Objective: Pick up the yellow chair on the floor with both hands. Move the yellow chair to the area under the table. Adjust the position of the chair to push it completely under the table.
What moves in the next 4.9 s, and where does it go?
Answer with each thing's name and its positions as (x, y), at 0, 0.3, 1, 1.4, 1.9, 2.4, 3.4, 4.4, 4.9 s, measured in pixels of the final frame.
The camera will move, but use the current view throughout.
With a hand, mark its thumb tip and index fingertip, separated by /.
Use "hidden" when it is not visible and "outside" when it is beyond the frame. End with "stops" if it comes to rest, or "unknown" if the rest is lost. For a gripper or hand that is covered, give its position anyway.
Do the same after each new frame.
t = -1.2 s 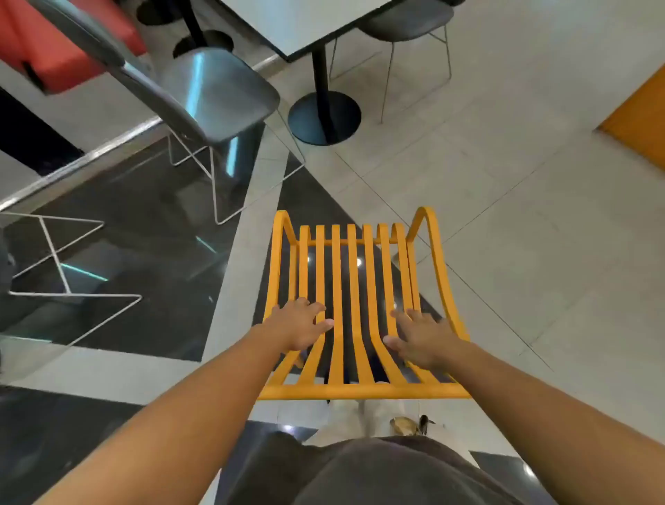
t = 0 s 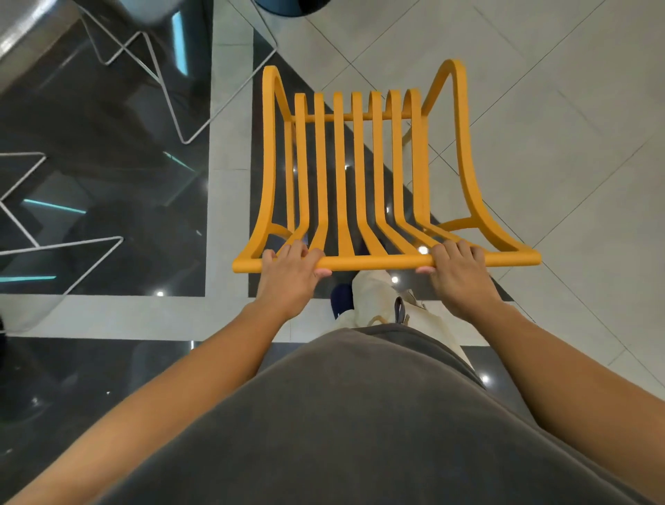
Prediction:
yellow slatted armchair: (364, 182) (372, 125) outside outside outside outside outside outside outside
left hand: (324, 266)/(316, 257) (334, 202)/(324, 195) (344, 63)/(329, 70) (337, 3)/(322, 14) outside outside outside outside outside
right hand: (423, 261)/(440, 264) (428, 200)/(444, 202) (438, 56)/(451, 62) outside/(442, 1) outside outside outside outside outside

